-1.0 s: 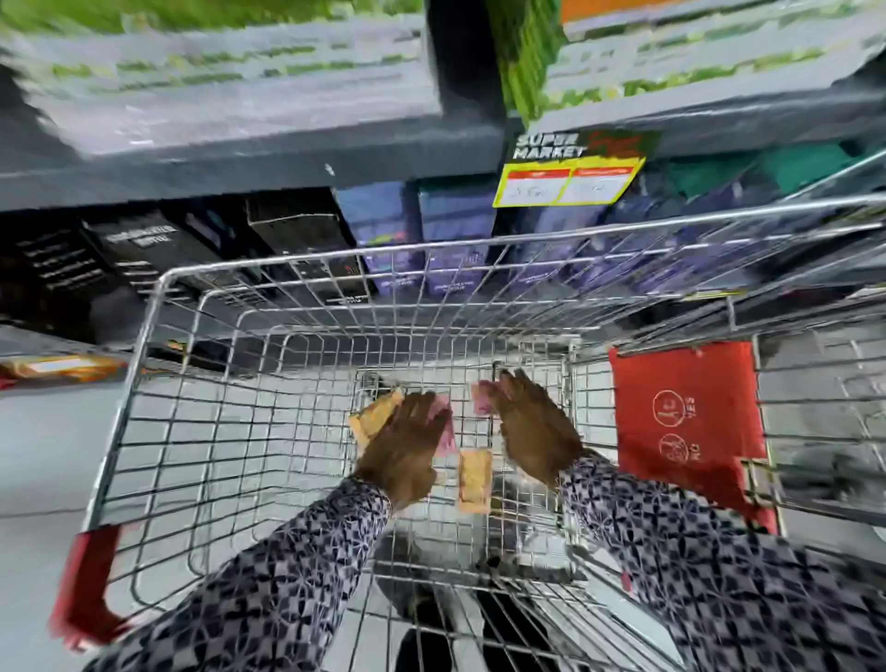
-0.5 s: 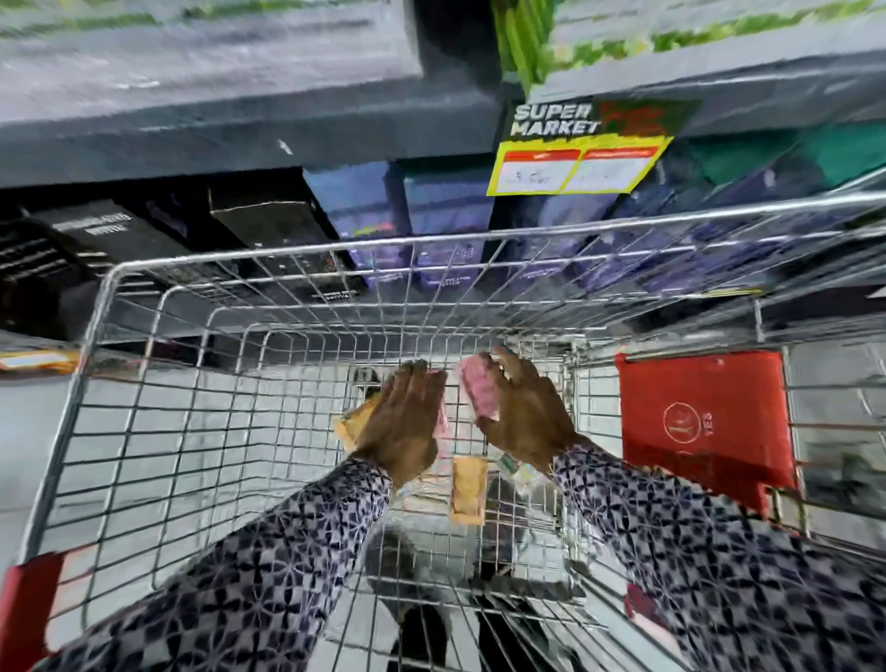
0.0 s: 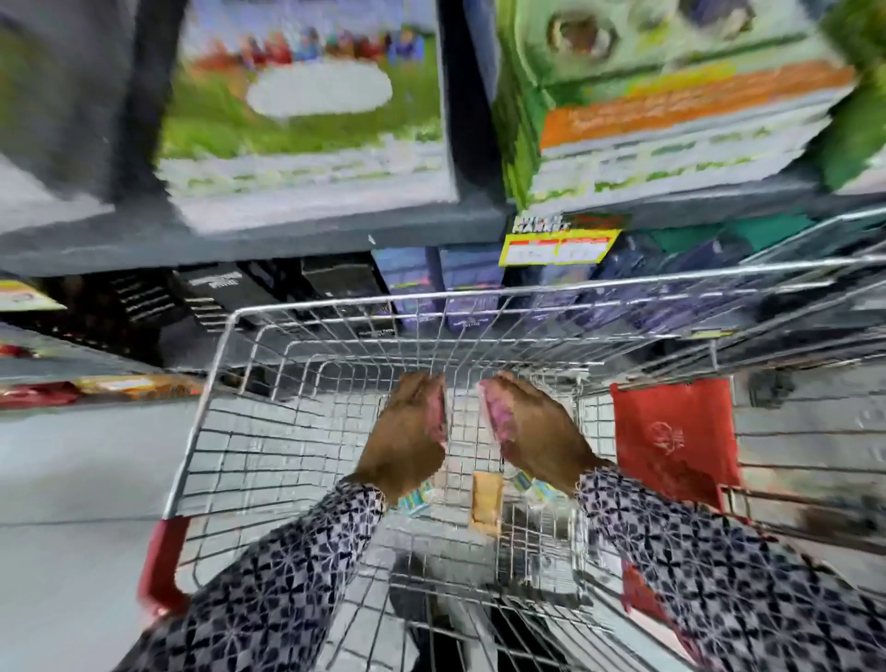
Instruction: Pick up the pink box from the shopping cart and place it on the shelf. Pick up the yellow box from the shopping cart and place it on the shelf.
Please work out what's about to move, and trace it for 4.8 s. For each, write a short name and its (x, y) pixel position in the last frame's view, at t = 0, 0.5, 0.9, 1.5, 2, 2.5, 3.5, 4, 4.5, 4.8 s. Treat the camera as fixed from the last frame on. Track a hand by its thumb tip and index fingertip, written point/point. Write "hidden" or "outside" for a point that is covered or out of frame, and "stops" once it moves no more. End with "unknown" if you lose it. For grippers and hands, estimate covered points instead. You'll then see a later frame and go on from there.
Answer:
small yellow-orange box: (486, 502) (486, 502) (486, 502) (486, 502) (486, 502) (486, 502) (470, 468) (464, 457) hidden hidden

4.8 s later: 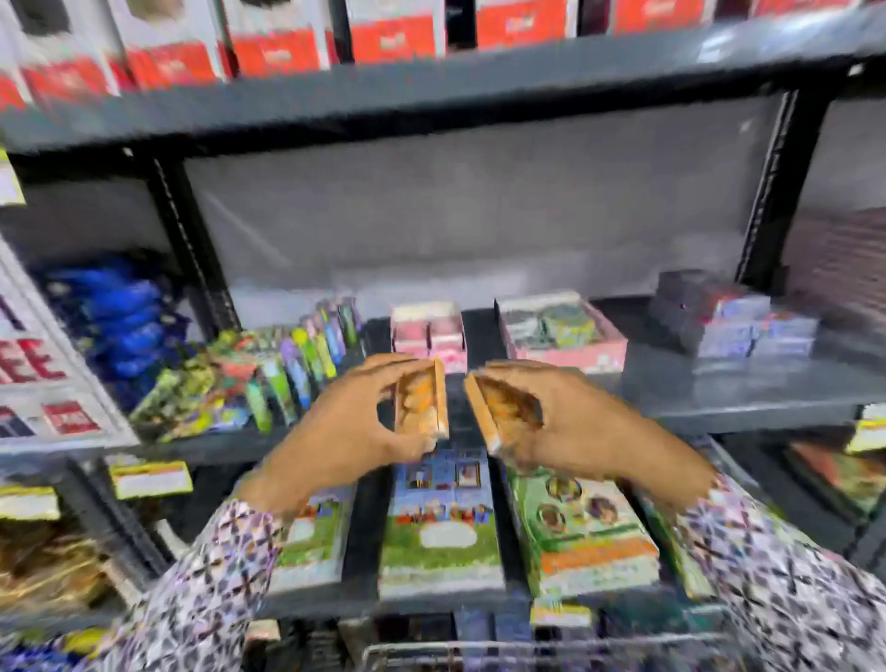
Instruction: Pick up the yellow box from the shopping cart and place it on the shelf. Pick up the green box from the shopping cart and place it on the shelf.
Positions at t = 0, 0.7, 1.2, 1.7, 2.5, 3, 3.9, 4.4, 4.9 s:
small yellow-orange box: (422, 402) (409, 326) (410, 317) stops
small yellow-orange box: (498, 410) (443, 323) (444, 315) stops
small green and blue box: outside outside outside outside outside outside (537, 311) (545, 332) (543, 334)
small green and blue box: outside outside outside outside outside outside (583, 325) (578, 333) (562, 336)
left hand: (427, 450)/(434, 371) (414, 342)/(420, 323) (415, 348)/(412, 314) outside outside outside (546, 332)/(544, 308) (533, 336)/(537, 332) (543, 330)/(528, 312)
right hand: (502, 459)/(474, 392) (462, 340)/(446, 333) (450, 365)/(460, 311) outside/(550, 657) outside outside (589, 333)/(573, 331) (610, 332)/(584, 337) (571, 332)/(558, 333)

